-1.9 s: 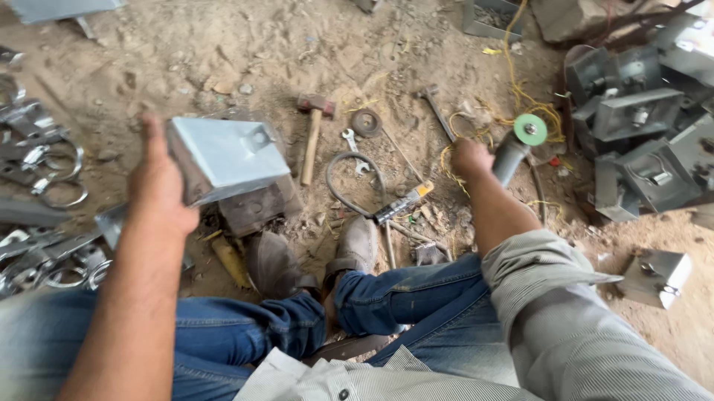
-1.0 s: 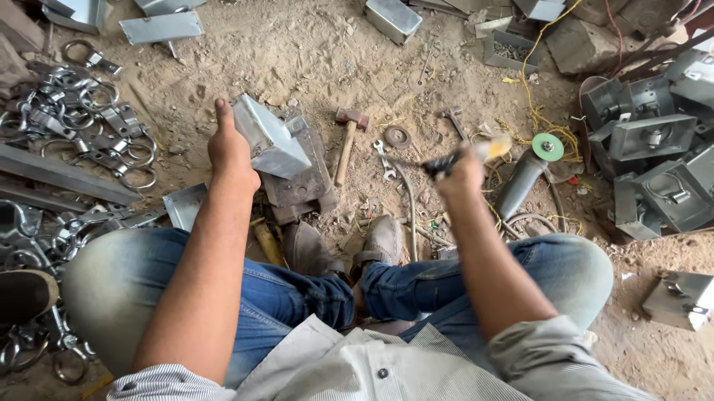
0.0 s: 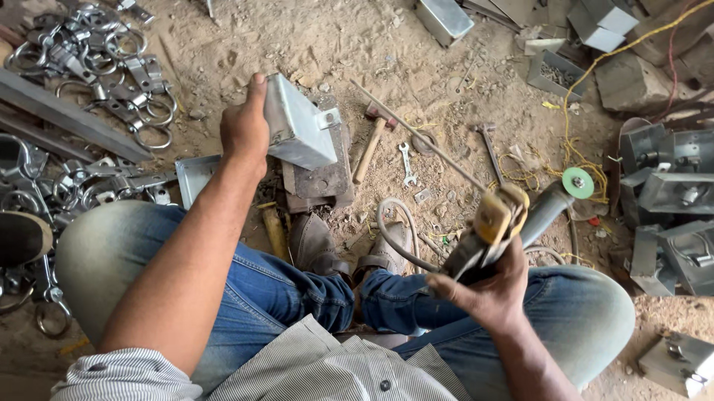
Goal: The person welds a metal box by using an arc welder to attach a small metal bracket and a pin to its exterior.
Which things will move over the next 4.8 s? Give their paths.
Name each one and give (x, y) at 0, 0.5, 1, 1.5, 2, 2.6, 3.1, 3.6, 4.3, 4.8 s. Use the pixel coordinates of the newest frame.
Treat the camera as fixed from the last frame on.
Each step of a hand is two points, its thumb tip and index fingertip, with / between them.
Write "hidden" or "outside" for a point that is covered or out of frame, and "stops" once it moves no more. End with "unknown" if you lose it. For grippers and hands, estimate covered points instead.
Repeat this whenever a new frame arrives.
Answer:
yellow welding electrode holder with rod: (482, 239) (448, 269) (450, 270) (453, 269) (451, 268) (454, 267) (454, 270) (467, 265) (453, 270) (475, 271)
left hand: (256, 76)/(273, 104) (258, 78)/(272, 110) (261, 80)/(268, 127) (261, 80)/(269, 124) (257, 79)/(267, 124) (259, 81)/(262, 132) stops
right hand: (437, 280)/(478, 226) (411, 298)/(448, 238) (413, 291)/(451, 231) (420, 295)/(455, 238) (415, 294)/(446, 239) (414, 297)/(440, 259) (419, 298)/(455, 239) (422, 295)/(450, 260) (415, 295)/(445, 240) (426, 298)/(451, 265)

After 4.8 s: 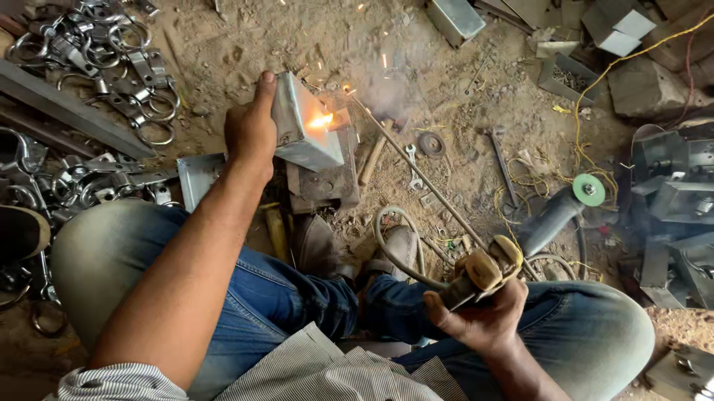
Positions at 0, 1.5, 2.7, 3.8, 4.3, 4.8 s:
galvanized metal box with bracket: (305, 123) (305, 122) (309, 128) (271, 133) (265, 143) (266, 145)
yellow welding electrode holder with rod: (481, 275) (494, 268) (467, 275) (515, 238) (424, 237) (410, 244)
left hand: (268, 73)/(274, 123) (270, 74)/(278, 118) (267, 83)/(279, 124) (203, 91)/(230, 105) (214, 139)/(227, 159) (219, 134)/(233, 154)
right hand: (430, 300)/(457, 268) (441, 294)/(472, 265) (427, 303)/(456, 268) (471, 254)/(492, 235) (394, 254)/(405, 236) (379, 265)/(390, 251)

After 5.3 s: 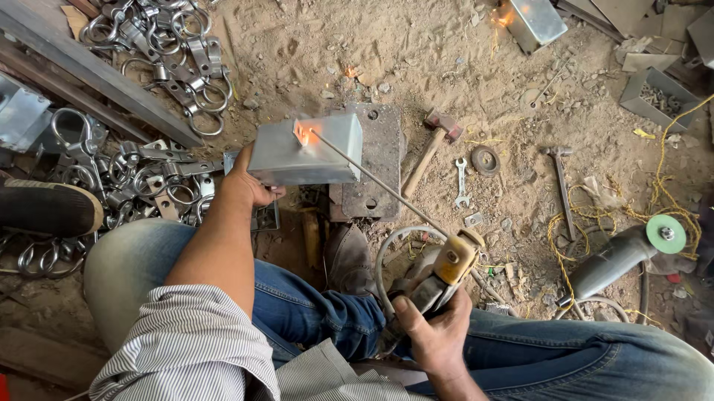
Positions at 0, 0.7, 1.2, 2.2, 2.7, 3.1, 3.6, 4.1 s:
left hand: (264, 138)/(273, 154) (261, 140)/(273, 155) (253, 141)/(268, 152) (253, 140)/(257, 157) (255, 133)/(263, 150) (262, 132)/(270, 148) (239, 137)/(260, 150) (257, 133)/(265, 153)

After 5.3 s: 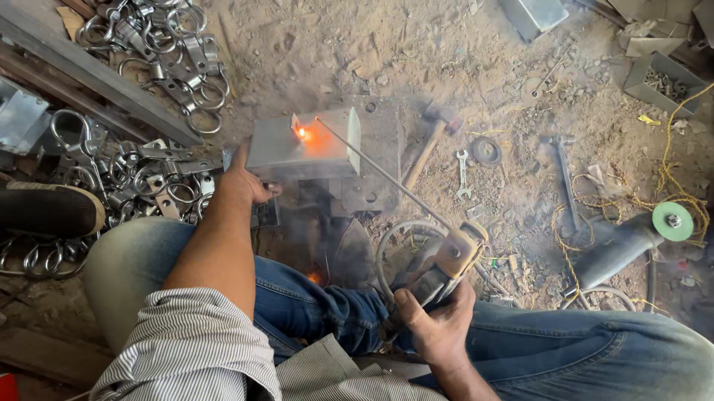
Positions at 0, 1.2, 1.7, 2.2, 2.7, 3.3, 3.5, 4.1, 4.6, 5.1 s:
galvanized metal box with bracket: (305, 144) (337, 127) (338, 128) (342, 129) (342, 126) (343, 128) (346, 135) (364, 107) (353, 109) (358, 109)
yellow welding electrode holder with rod: (443, 271) (463, 274) (475, 278) (467, 278) (467, 276) (495, 281) (501, 283) (500, 284) (471, 277) (468, 278)
left hand: (257, 134)/(265, 151) (272, 116)/(298, 120) (272, 116)/(298, 119) (274, 116)/(301, 115) (273, 114)/(302, 114) (275, 113)/(300, 114) (285, 113)/(308, 115) (328, 117)/(321, 135) (309, 108)/(306, 128) (313, 111)/(308, 135)
right hand: (400, 292)/(418, 276) (423, 288)/(447, 264) (428, 288)/(449, 277) (425, 292)/(448, 269) (421, 289)/(447, 282) (446, 288)/(468, 279) (449, 289)/(473, 280) (457, 294)/(483, 278) (430, 291)/(458, 263) (427, 296)/(451, 274)

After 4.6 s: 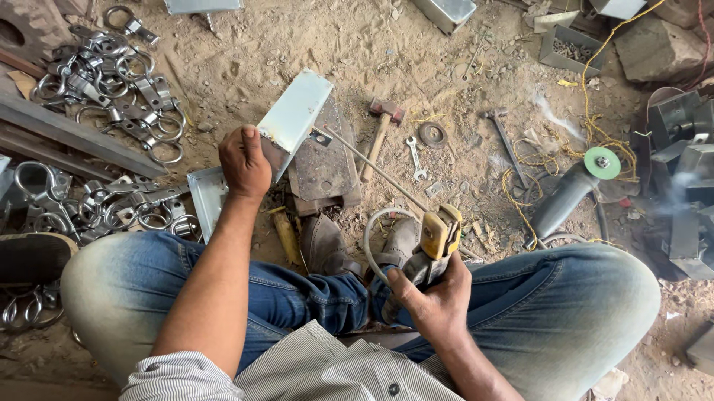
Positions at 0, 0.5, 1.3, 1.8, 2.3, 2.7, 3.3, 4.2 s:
left hand: (249, 127)/(254, 147) (253, 129)/(257, 153) (259, 132)/(263, 155) (261, 131)/(263, 151) (259, 134)/(263, 154) (261, 140)/(264, 150) (258, 132)/(262, 148) (263, 131)/(263, 149)
right hand: (394, 273)/(416, 242) (392, 278)/(412, 254) (390, 280)/(413, 255) (392, 282)/(410, 253) (394, 277)/(414, 256) (396, 275)/(415, 259) (389, 277)/(409, 256) (389, 277)/(407, 271)

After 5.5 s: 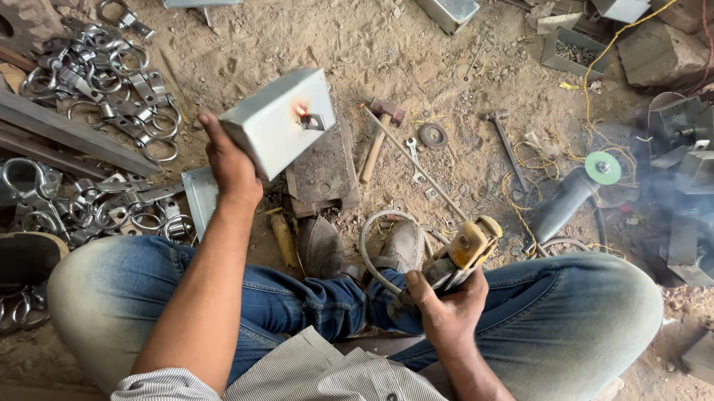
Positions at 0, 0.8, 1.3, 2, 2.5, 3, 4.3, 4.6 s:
galvanized metal box with bracket: (279, 120) (317, 136) (325, 133) stops
yellow welding electrode holder with rod: (457, 257) (446, 254) (443, 234) (429, 245) (432, 246) (430, 245) (472, 233) (517, 202)
left hand: (203, 123)/(245, 118) (250, 125)/(259, 134) (426, 299)/(420, 265) (418, 305)/(408, 282) (418, 307)/(408, 284) (414, 307)/(402, 284) (296, 234)/(295, 210) (228, 210)/(227, 201)
right hand: (415, 276)/(437, 260) (408, 275)/(433, 252) (408, 255)/(434, 231) (399, 268)/(420, 234) (399, 270)/(422, 244) (400, 269)/(417, 227) (426, 255)/(444, 238) (466, 222)/(486, 207)

